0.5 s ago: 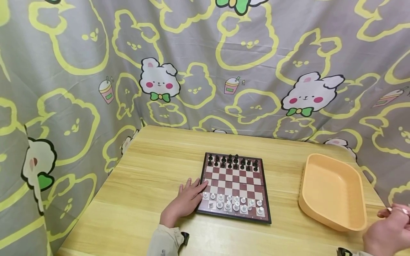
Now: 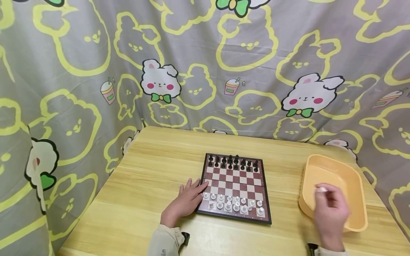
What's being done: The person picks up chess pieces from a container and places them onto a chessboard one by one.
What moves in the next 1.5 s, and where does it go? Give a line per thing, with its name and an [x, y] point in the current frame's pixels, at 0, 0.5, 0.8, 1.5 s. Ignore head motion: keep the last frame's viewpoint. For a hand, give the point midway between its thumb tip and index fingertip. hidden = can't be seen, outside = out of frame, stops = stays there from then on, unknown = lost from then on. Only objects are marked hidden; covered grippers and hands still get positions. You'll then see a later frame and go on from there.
white chess piece: [322, 190] [224, 200] [207, 201] [203, 203]
right hand: [321, 190] [221, 203] [204, 203] [202, 203]

